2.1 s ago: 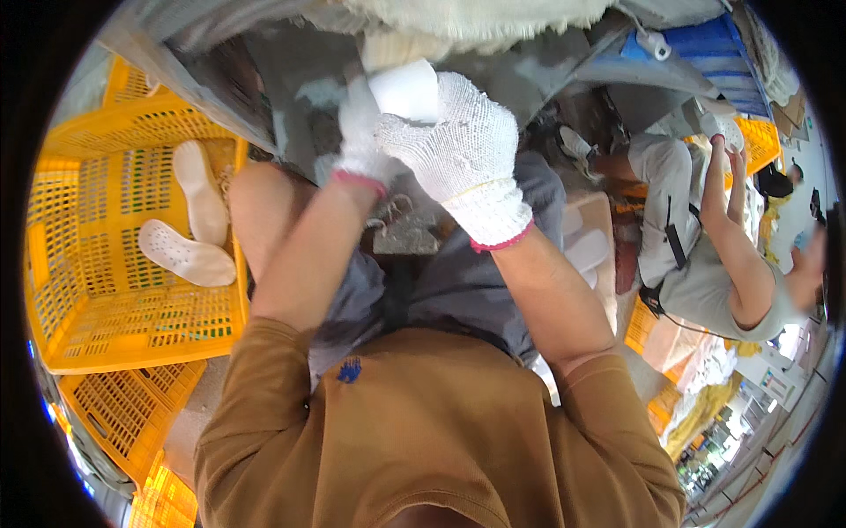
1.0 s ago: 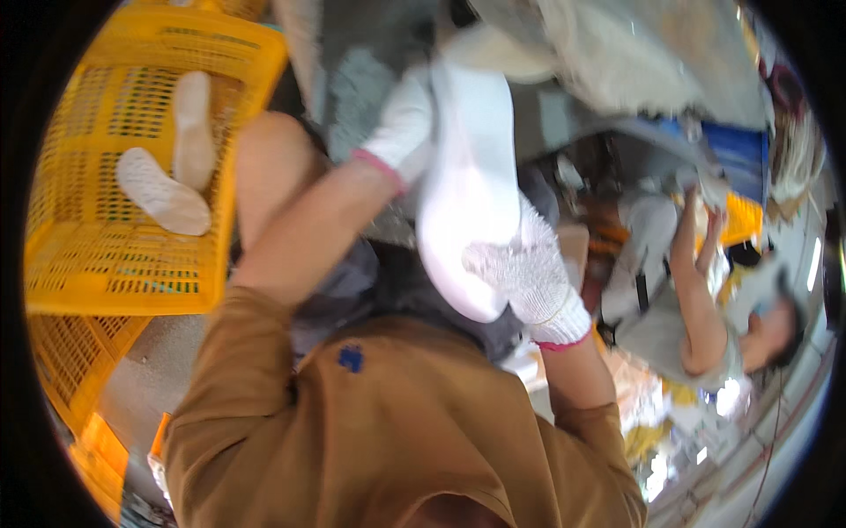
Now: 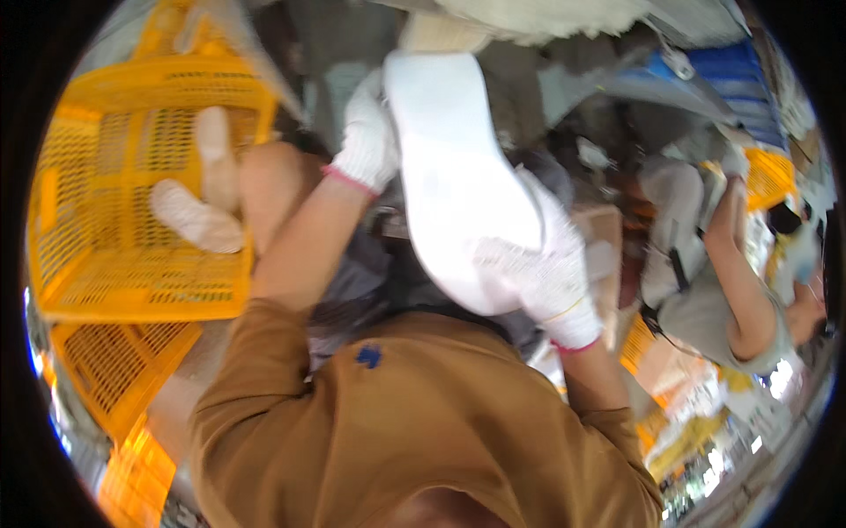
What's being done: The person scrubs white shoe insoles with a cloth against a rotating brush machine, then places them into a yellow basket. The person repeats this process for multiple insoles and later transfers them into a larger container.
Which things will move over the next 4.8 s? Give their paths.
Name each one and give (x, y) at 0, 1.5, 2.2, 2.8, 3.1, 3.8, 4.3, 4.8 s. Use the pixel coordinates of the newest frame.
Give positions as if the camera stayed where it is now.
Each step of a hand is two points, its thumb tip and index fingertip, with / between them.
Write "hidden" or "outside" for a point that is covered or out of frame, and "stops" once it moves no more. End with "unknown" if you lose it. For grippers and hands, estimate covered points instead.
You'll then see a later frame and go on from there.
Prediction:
white shoe sole: (459, 182) (485, 167) (500, 180) hidden hidden hidden hidden hidden
white shoe sole: (217, 158) (217, 158) (217, 158) (217, 157) (204, 171) (521, 200) (485, 88) (460, 156)
left hand: (378, 71)/(414, 69) (413, 50)/(445, 43) (429, 69)/(464, 64) (213, 161)/(195, 171) (207, 173)/(205, 183) (498, 145)/(504, 143) (421, 77)/(398, 70) (468, 152)/(467, 103)
right hand: (468, 248)/(516, 178) (490, 197)/(518, 135) (520, 234)/(541, 169) (608, 341)/(621, 335) (591, 251)/(601, 229) (564, 300)/(578, 266) (532, 83)/(530, 77) (511, 72)/(506, 72)

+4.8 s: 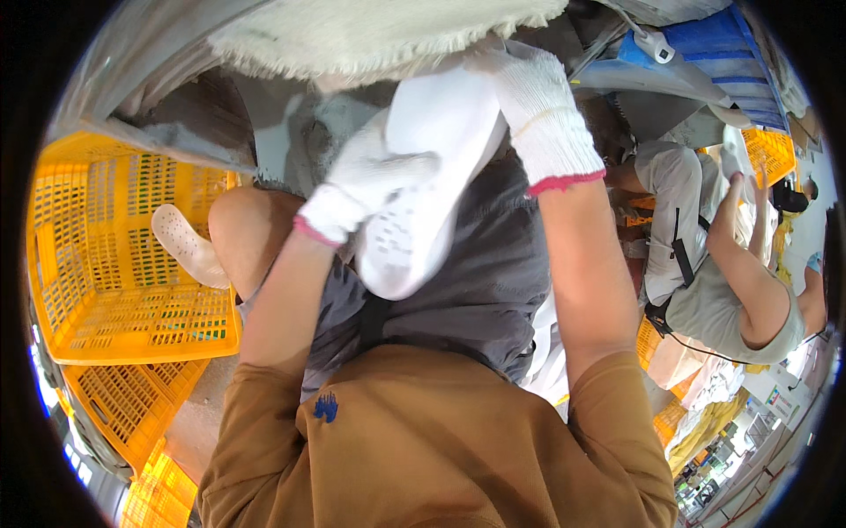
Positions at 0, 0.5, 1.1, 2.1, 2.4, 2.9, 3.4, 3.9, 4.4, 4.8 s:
white shoe sole: (426, 172) (486, 73) (500, 114) (435, 192) (403, 159) (389, 100) (436, 191) (452, 194) (459, 200) (484, 229)
left hand: (432, 167)/(431, 113) (427, 58)/(435, 60) (476, 79)/(475, 79) (389, 78)/(430, 71) (346, 39)/(406, 35) (347, 54)/(390, 51) (389, 84)/(428, 84) (367, 92)/(411, 86) (366, 90)/(413, 87) (405, 108)/(480, 123)
right hand: (473, 72)/(470, 72) (498, 101)/(553, 75) (520, 200)/(496, 145) (362, 125)/(382, 98) (359, 178)/(364, 134) (383, 150)/(372, 109) (393, 211)/(398, 151) (501, 268)/(527, 213) (505, 253)/(533, 202) (505, 279)/(498, 250)

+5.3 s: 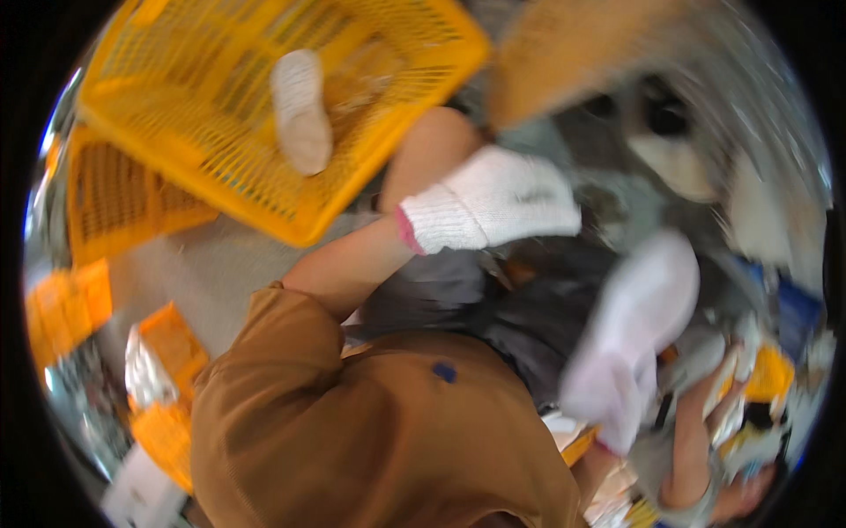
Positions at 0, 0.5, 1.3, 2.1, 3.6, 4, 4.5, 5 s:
white shoe sole: (634, 323) (582, 373) hidden hidden hidden hidden hidden hidden
white shoe sole: (301, 112) (301, 104) (680, 280) (612, 250) (626, 193) (631, 184) (589, 261) (584, 279)
left hand: (557, 229)/(562, 211) (296, 82)/(296, 87) (667, 203)/(669, 202) (632, 246)/(639, 215) (618, 134)/(643, 154) (629, 168)/(627, 168) (616, 139)/(639, 168) (618, 138)/(632, 178)
right hand: (619, 365)/(625, 340) (566, 399)/(579, 400) (672, 324)/(686, 305) (682, 201)/(678, 198) (605, 232)/(624, 203) (615, 190)/(634, 185) (578, 263)/(628, 205) (559, 296)/(609, 244)

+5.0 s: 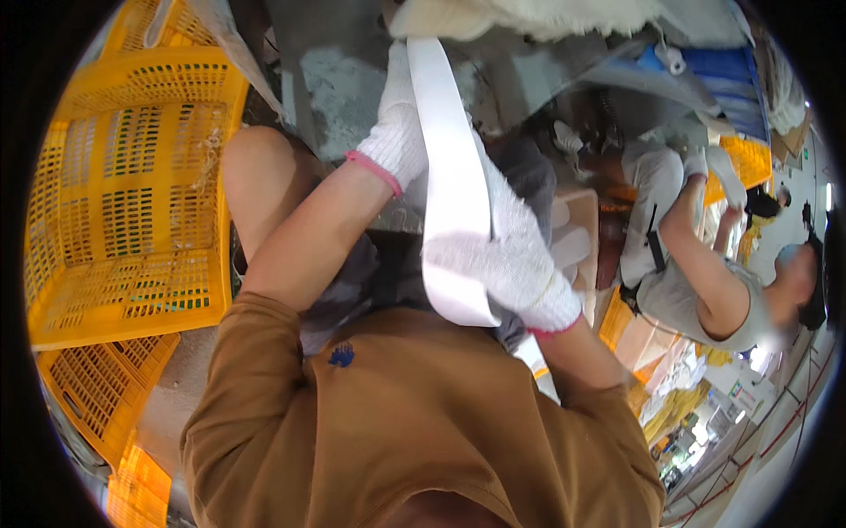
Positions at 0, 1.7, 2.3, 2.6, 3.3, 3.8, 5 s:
white shoe sole: (453, 185) (457, 156) (445, 165) (446, 162) (445, 111) (522, 182) (550, 311)
white woven sack: (572, 244) (572, 244) (572, 244) (572, 244) (572, 244) (572, 244) (544, 321)
left hand: (405, 35)/(453, 59) (397, 39)/(437, 39) (462, 96)/(415, 61) (390, 44)/(411, 46) (408, 34)/(457, 44) (457, 109)/(450, 116) (365, 145)/(353, 138)
right hand: (432, 218)/(457, 134) (421, 163)/(421, 114) (467, 178)/(463, 169) (481, 226)/(500, 171) (525, 86)/(493, 78) (566, 242)/(571, 231) (504, 262)/(504, 267)

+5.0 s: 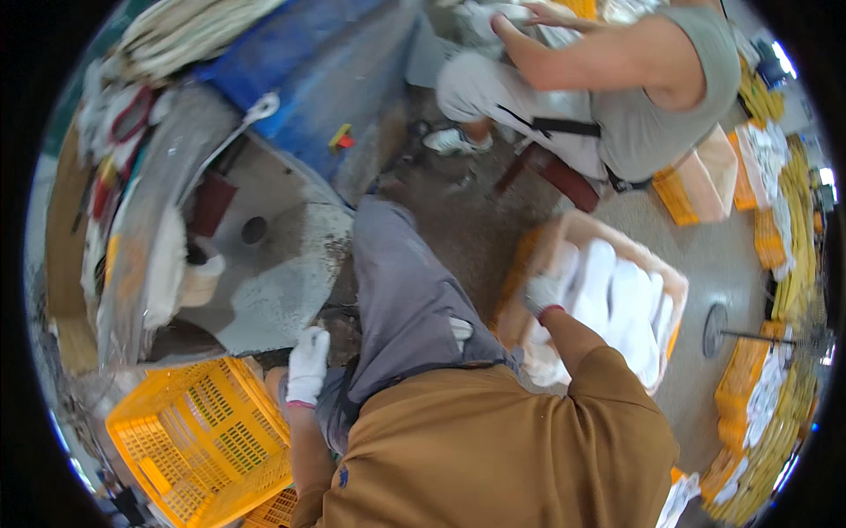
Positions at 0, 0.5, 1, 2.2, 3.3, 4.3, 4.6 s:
white woven sack: (601, 304) (620, 299) (620, 299) (615, 330) (640, 330) (643, 342) (679, 337)
yellow plastic crate: (582, 301) (684, 324) stops
left hand: (322, 335)/(318, 333) (310, 377)/(315, 375) (302, 392)/(309, 394) (506, 342)/(496, 343) (531, 339)/(529, 336) (544, 268)/(531, 261) (543, 261)/(537, 249)
right hand: (526, 291)/(532, 293) (373, 192)/(373, 178) (547, 439)/(545, 439) (661, 368)/(650, 367) (658, 364)/(656, 367) (692, 306)/(694, 297) (736, 301)/(733, 296)

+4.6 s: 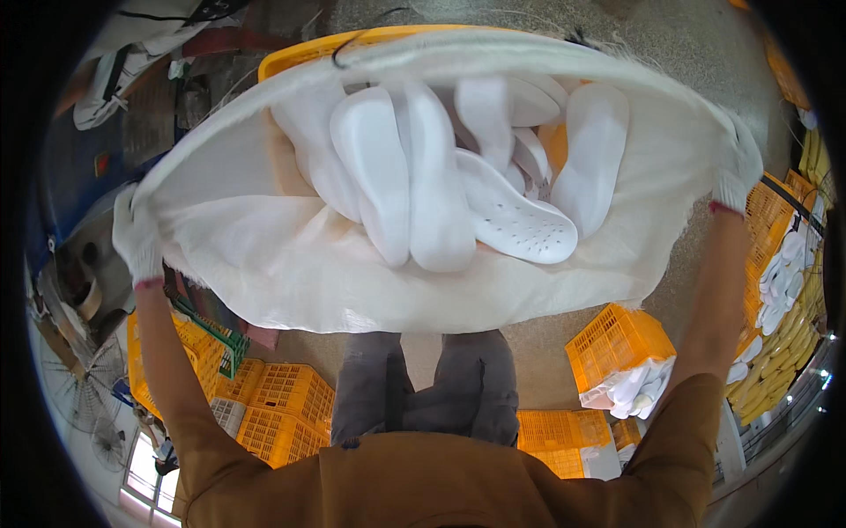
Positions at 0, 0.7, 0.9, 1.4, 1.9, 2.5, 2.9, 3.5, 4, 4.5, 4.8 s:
white woven sack: (436, 191) (458, 162) (436, 166) (441, 179) (421, 190) (428, 193) (415, 173) (436, 157) (430, 147) (478, 152) (478, 152)
left hand: (148, 198)/(148, 186) (424, 148)/(425, 100) (396, 130)/(392, 89) (384, 33)/outside (360, 200)/(361, 192) (296, 267)/(290, 242) (264, 242)/(275, 250) (323, 99)/(318, 92) (305, 71)/(311, 79) (341, 188)/(331, 174) (497, 288)/(496, 282)
right hand: (708, 116)/(702, 102) (645, 85)/(646, 72) (610, 191)/(618, 179) (498, 271)/(501, 229) (484, 376)/(484, 372) (578, 233)/(577, 193) (544, 237)/(544, 214) (554, 214)/(592, 189) (548, 117)/(549, 117) (554, 195)/(556, 175) (550, 359)/(544, 353)

